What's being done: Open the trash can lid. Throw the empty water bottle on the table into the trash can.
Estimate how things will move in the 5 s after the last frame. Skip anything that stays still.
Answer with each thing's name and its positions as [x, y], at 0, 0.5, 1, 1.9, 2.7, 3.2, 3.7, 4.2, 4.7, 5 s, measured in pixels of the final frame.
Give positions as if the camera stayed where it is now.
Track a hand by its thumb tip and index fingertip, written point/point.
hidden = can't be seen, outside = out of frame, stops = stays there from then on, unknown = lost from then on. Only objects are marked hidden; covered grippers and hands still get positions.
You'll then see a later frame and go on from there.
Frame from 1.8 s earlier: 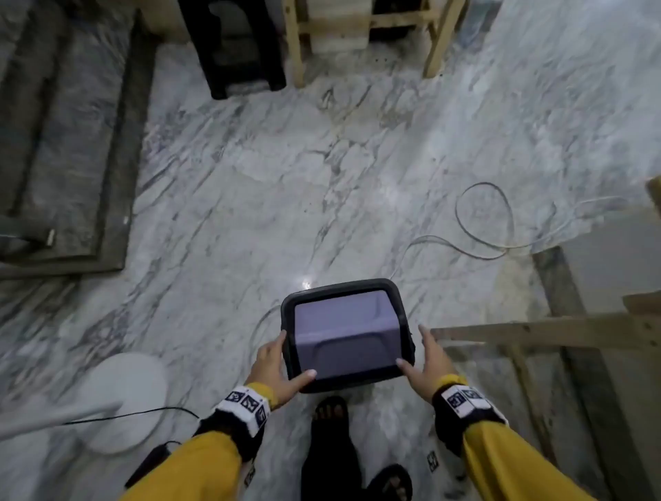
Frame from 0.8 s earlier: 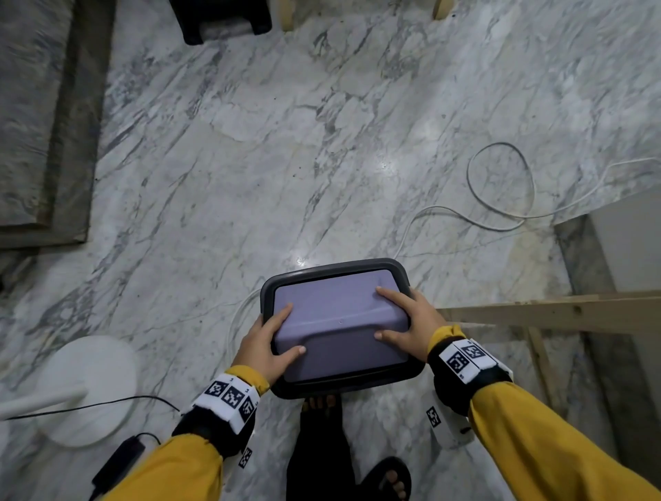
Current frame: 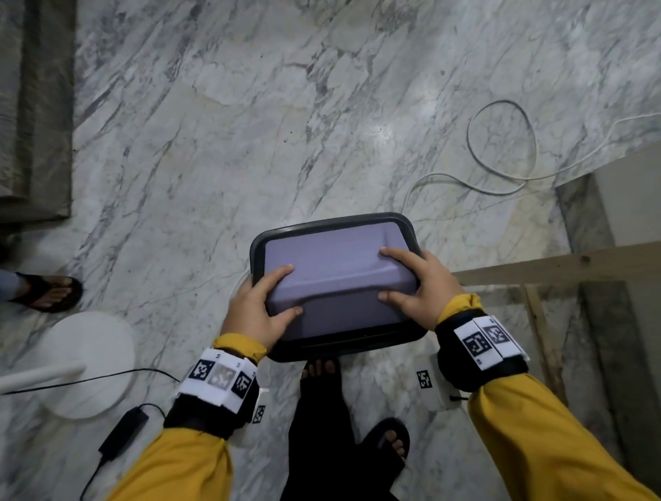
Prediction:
purple trash can lid with dark rim: [339, 286] [339, 295] [345, 308] [353, 449] [347, 390] [362, 412] stops
left hand: [300, 311]/[293, 268] [301, 321]/[292, 277] [303, 339]/[294, 289] [314, 467]/[286, 431] [325, 409]/[306, 389] outside/[365, 452] unknown
right hand: [380, 296]/[380, 252] [382, 304]/[384, 258] [393, 324]/[396, 269] [388, 468]/[415, 415] [370, 402]/[395, 376] outside/[521, 492] unknown

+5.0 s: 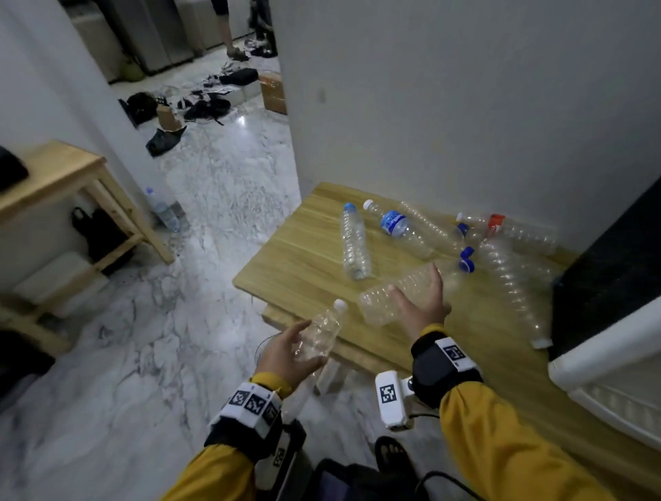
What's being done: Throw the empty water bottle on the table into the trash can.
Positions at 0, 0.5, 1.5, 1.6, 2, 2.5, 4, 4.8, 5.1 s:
small clear bottle with white cap: [317, 336] [191, 493] hidden hidden hidden hidden hidden hidden hidden
wide clear bottle with dark blue cap: [408, 292] [258, 424] hidden hidden hidden hidden hidden hidden hidden
clear bottle with light blue cap: [354, 242] [354, 242] [354, 242] [354, 242] [354, 242] [353, 239] [160, 481] hidden hidden
tall ribbed bottle with white cap: [516, 292] [516, 292] [516, 292] [516, 292] [516, 292] [489, 286] [235, 422] hidden hidden
left hand: [328, 361]/[312, 321] outside/[180, 484] [234, 488]/[218, 498] [240, 480]/[225, 485] [295, 351]/[284, 346] [371, 254]/[348, 241] outside [205, 470]/[186, 486] [207, 422]/[198, 430]
right hand: [393, 286]/[428, 263] [242, 451]/[243, 393] [262, 457]/[268, 425] [265, 446]/[273, 416] [330, 361]/[349, 331] [481, 284]/[509, 267] [216, 457]/[231, 431] [233, 434]/[241, 417] [244, 396]/[251, 382]

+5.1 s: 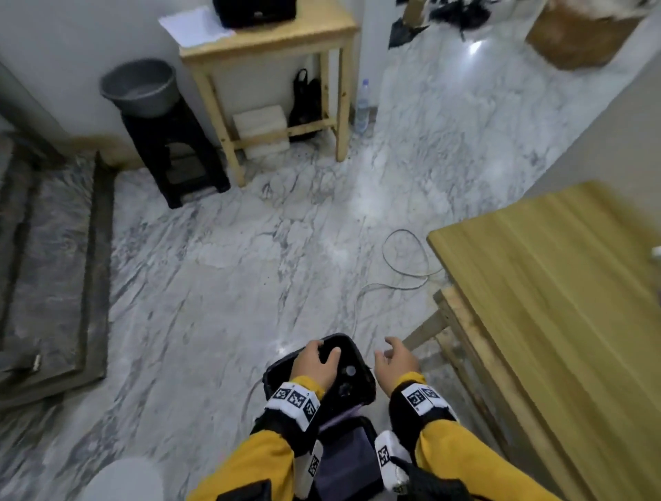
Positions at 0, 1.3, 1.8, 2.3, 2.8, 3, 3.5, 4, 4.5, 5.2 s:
clear bottle with blue label: hidden outside [589, 260] [301, 315] [296, 398] [307, 396] hidden hidden hidden hidden
ribbed clear bottle with dark blue cap: hidden outside outside [360, 294] [334, 371] [322, 375] hidden hidden hidden hidden
left hand: [339, 347]/[323, 342] outside [613, 284]/[594, 243] [317, 321]/[296, 300] [299, 392]/[280, 387] [291, 380]/[271, 379] [350, 328]/[325, 309] [649, 251]/[622, 226] outside outside
right hand: [378, 349]/[385, 338] outside [656, 322]/outside [363, 323]/[379, 297] [340, 384]/[357, 368] [343, 374]/[359, 357] [396, 334]/[406, 317] outside outside outside

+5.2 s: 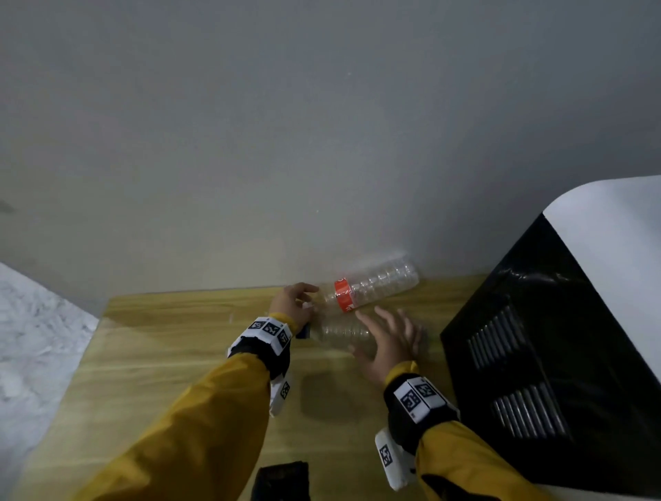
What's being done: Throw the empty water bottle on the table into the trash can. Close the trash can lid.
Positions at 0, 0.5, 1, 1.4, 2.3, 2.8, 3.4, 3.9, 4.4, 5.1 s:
clear bottle with red label: [364, 287] [363, 297] [300, 293] [26, 484] outside outside outside outside outside hidden
large clear bottle with blue cap: [364, 335] [360, 338] [322, 355] outside outside outside outside outside outside hidden
left hand: [312, 307]/[319, 294] [316, 315]/[315, 300] [249, 336]/[243, 319] outside outside outside outside outside outside outside
right hand: [352, 341]/[357, 311] [349, 353]/[354, 318] [320, 385]/[311, 337] outside outside outside outside outside outside outside

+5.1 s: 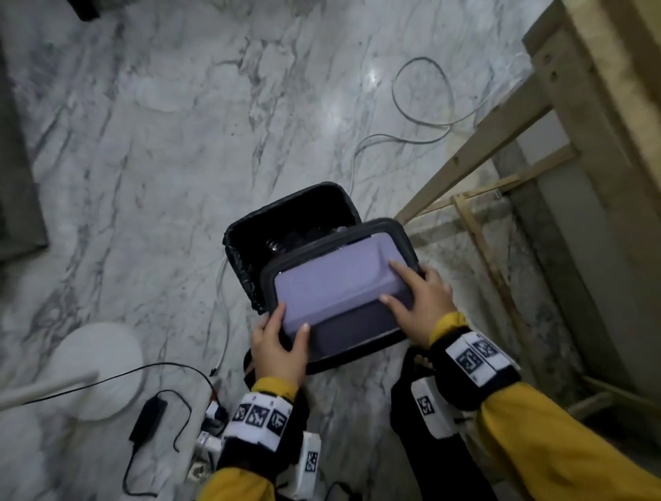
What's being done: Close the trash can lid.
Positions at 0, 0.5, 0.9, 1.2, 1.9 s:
purple trash can lid with dark rim: [343, 294] [283, 237] [281, 234] stops
left hand: [304, 327]/[284, 304] [261, 262]/[242, 248] [261, 260]/[243, 246] [250, 259]/[231, 242] [248, 253]/[230, 236]
right hand: [384, 296]/[391, 261] [325, 232]/[333, 205] [321, 231]/[332, 207] [325, 228]/[333, 208] [323, 223]/[335, 196]

